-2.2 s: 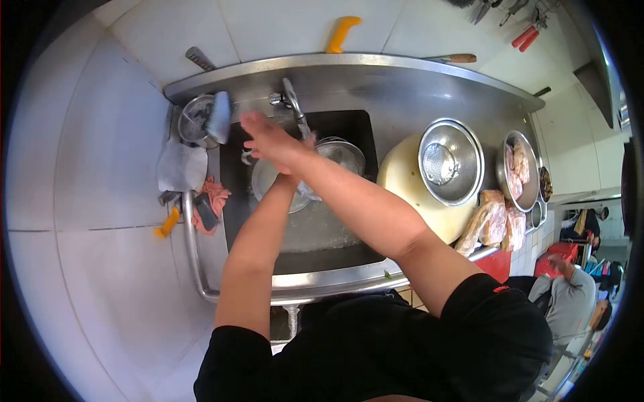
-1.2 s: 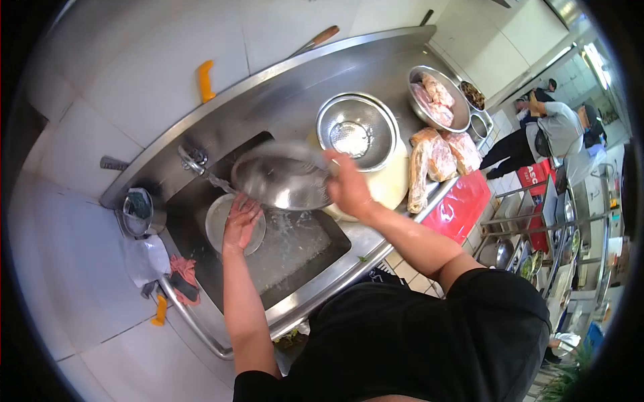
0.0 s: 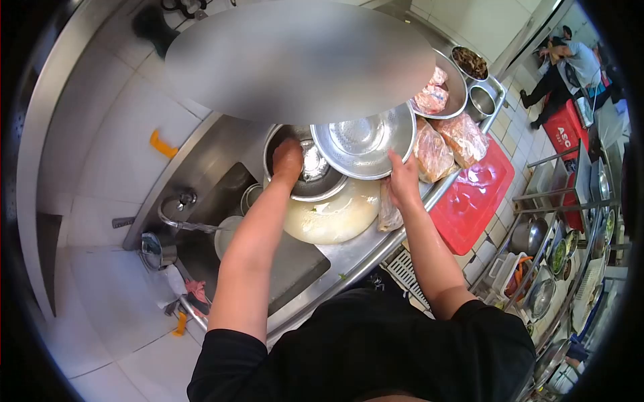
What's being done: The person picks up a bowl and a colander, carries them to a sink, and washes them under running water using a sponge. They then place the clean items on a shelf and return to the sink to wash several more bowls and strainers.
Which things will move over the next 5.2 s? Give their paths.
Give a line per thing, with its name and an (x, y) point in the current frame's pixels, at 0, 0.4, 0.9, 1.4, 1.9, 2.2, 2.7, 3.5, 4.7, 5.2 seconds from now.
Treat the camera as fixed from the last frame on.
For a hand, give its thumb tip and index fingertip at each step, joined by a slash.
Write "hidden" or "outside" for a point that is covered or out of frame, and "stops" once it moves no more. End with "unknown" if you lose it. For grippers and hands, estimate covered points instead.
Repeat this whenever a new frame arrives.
large steel mixing bowl: (362, 136) (323, 143) (307, 153) (271, 241) hidden hidden hidden hidden hidden hidden
perforated steel colander: (305, 163) (305, 170) (309, 164) (282, 228) outside hidden hidden hidden hidden hidden
left hand: (297, 145)/(297, 146) (229, 178)/(230, 183) unknown
right hand: (391, 149)/(391, 139) (361, 139)/(368, 126) (316, 185)/(326, 178) (383, 288)/(404, 235) unknown

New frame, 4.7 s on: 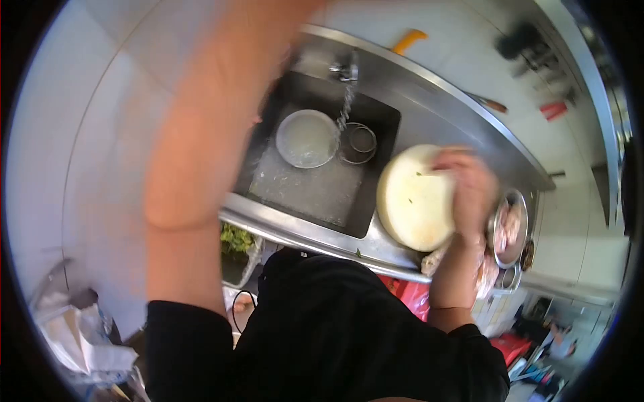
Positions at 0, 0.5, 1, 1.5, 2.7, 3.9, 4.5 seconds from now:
small steel bowl: hidden hidden hidden (324, 130) (333, 122) (343, 115) (342, 124)
left hand: outside (273, 206)/(264, 203) (272, 204)/(262, 203) (267, 199)/(263, 198) (325, 122)/(323, 126) (354, 117)/(341, 107) (329, 111)/(327, 109)
right hand: (400, 152)/(391, 153) (323, 150)/(327, 139) (311, 149)/(314, 142) (339, 118)/(343, 117) (331, 125)/(333, 118) (364, 111)/(351, 115) (365, 114)/(355, 121)

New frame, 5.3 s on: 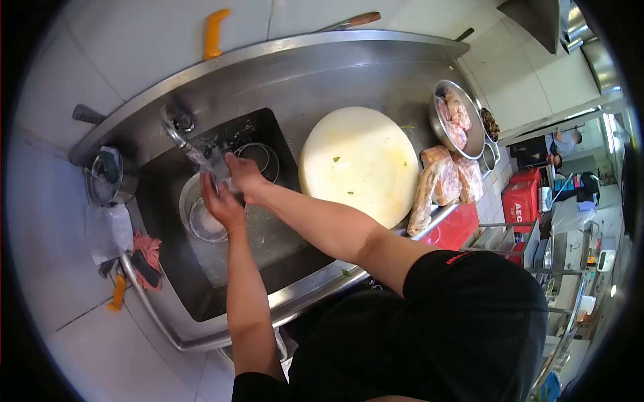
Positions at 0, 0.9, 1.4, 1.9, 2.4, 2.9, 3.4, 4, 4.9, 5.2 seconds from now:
blue and green sponge: (108, 165) (108, 165) (108, 165) (108, 173) (144, 177) hidden hidden hidden (285, 246) (289, 239)
small steel bowl: (219, 179) (227, 197) (205, 193) (219, 210) (176, 222) (201, 204) (215, 192) (223, 177) (241, 185) (295, 99)
left hand: (218, 179)/(211, 167) (203, 192)/(201, 186) (206, 196)/(207, 187) (207, 209)/(211, 213) (142, 233)/(159, 220) (171, 199)/(189, 188) (227, 206)/(221, 202) (200, 182)/(202, 179) (224, 183)/(216, 195) (272, 104)/(266, 104)
right hand: (228, 149)/(220, 162) (212, 170)/(222, 177) (212, 206)/(202, 195) (98, 167)/(92, 162) (134, 190)/(119, 169) (193, 179)/(194, 174) (231, 189)/(234, 177) (214, 196)/(212, 181) (307, 244)/(295, 239) (312, 241)/(300, 236)

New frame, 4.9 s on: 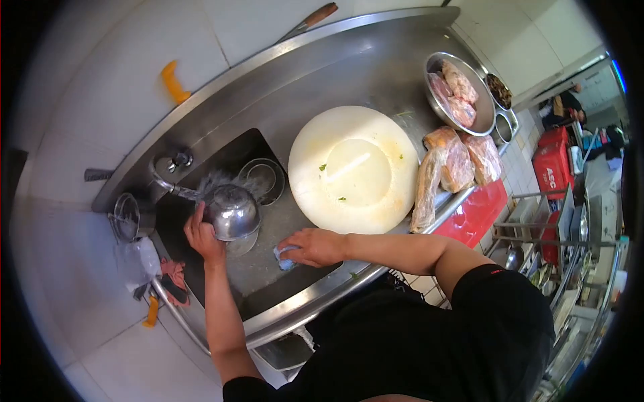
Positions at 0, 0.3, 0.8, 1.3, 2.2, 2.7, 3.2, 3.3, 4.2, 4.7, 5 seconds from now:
blue and green sponge: (285, 258) (287, 252) (292, 243) (298, 234) (243, 188) (241, 200) (240, 208) (239, 200) (217, 193) (219, 186) (220, 182)
small steel bowl: (230, 211) (270, 117) (278, 108) stops
small steel bowl: (215, 225) (215, 225) (216, 229) (227, 231) (243, 202) (246, 211) (212, 201) (216, 208) (235, 205) stops
left hand: (215, 213)/(210, 224) (247, 129)/(242, 130) (217, 209)/(210, 213) (205, 233)/(201, 227) (221, 214)/(221, 209) (218, 221)/(218, 211) (214, 221)/(189, 215) (211, 226)/(198, 217) (226, 225)/(215, 208) (216, 210)/(218, 204) (211, 206)/(217, 203)
right hand: (298, 257)/(285, 254) (301, 255)/(288, 251) (305, 244)/(290, 238) (299, 233)/(287, 223) (238, 191)/(238, 176) (218, 201)/(213, 201) (232, 201)/(236, 205) (230, 196)/(236, 195) (217, 198)/(210, 184) (227, 204)/(223, 194) (234, 202)/(230, 195)

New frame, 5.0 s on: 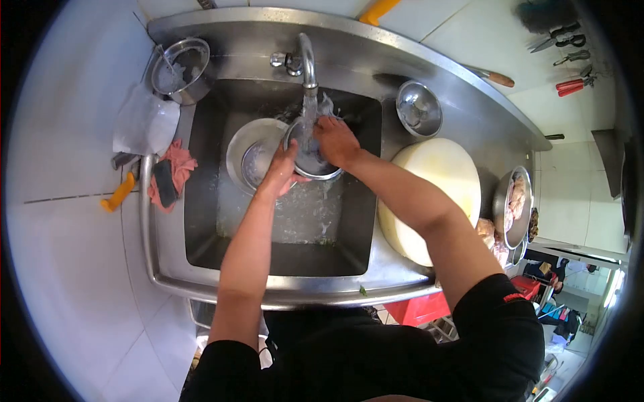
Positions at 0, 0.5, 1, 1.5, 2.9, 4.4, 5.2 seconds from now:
blue and green sponge: (320, 120) (334, 116) (319, 127) (300, 141) (395, 219) (386, 202) hidden
small steel bowl: (315, 148) (312, 161) (300, 167) (300, 144) (423, 109) stops
small steel bowl: (262, 166) (262, 166) (262, 166) (262, 166) (262, 166) (320, 123) (291, 152)
left hand: (295, 134)/(291, 134) (276, 136)/(292, 145) (269, 137)/(287, 157) (270, 128)/(293, 130) (336, 134)/(333, 129) (298, 123)/(299, 117) (276, 141)/(276, 133)
right hand: (314, 148)/(312, 138) (308, 131)/(309, 129) (303, 127)/(307, 126) (302, 162)/(302, 151) (394, 221)/(392, 201) (387, 194)/(386, 174) (307, 161)/(305, 153)

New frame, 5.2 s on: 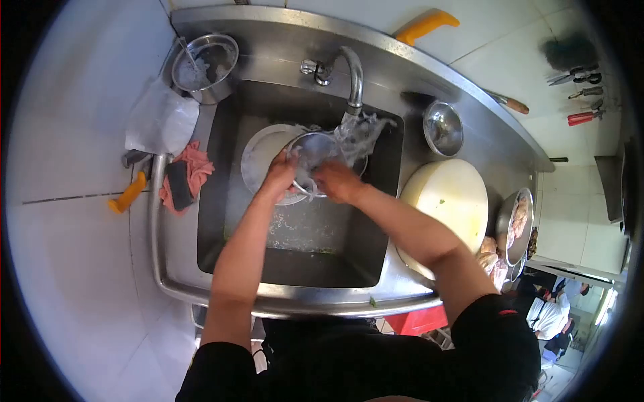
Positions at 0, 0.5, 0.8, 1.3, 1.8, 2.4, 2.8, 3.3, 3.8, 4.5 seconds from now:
blue and green sponge: hidden hidden hidden hidden hidden (384, 189) (366, 198) (408, 260) (436, 249) (436, 250)
small steel bowl: (316, 164) (341, 160) (338, 163) (324, 176) (321, 187) (355, 162) (355, 162) (459, 116) (445, 130) (445, 130)
left hand: (300, 151)/(299, 142) (312, 149)/(311, 141) (318, 152)/(318, 145) (317, 174)/(321, 171) (322, 175)/(332, 166) (337, 150)/(332, 145) (340, 163)/(342, 155) (457, 129)/(445, 129) (281, 174)/(271, 170) (270, 216)/(263, 207)
right hand: (329, 173)/(326, 165) (324, 150)/(326, 141) (334, 163)/(332, 150) (338, 145)/(324, 147) (334, 141)/(322, 144) (373, 182)/(370, 183) (362, 200)/(357, 204) (408, 256)/(402, 248) (452, 255)/(439, 235) (448, 254)/(442, 234)

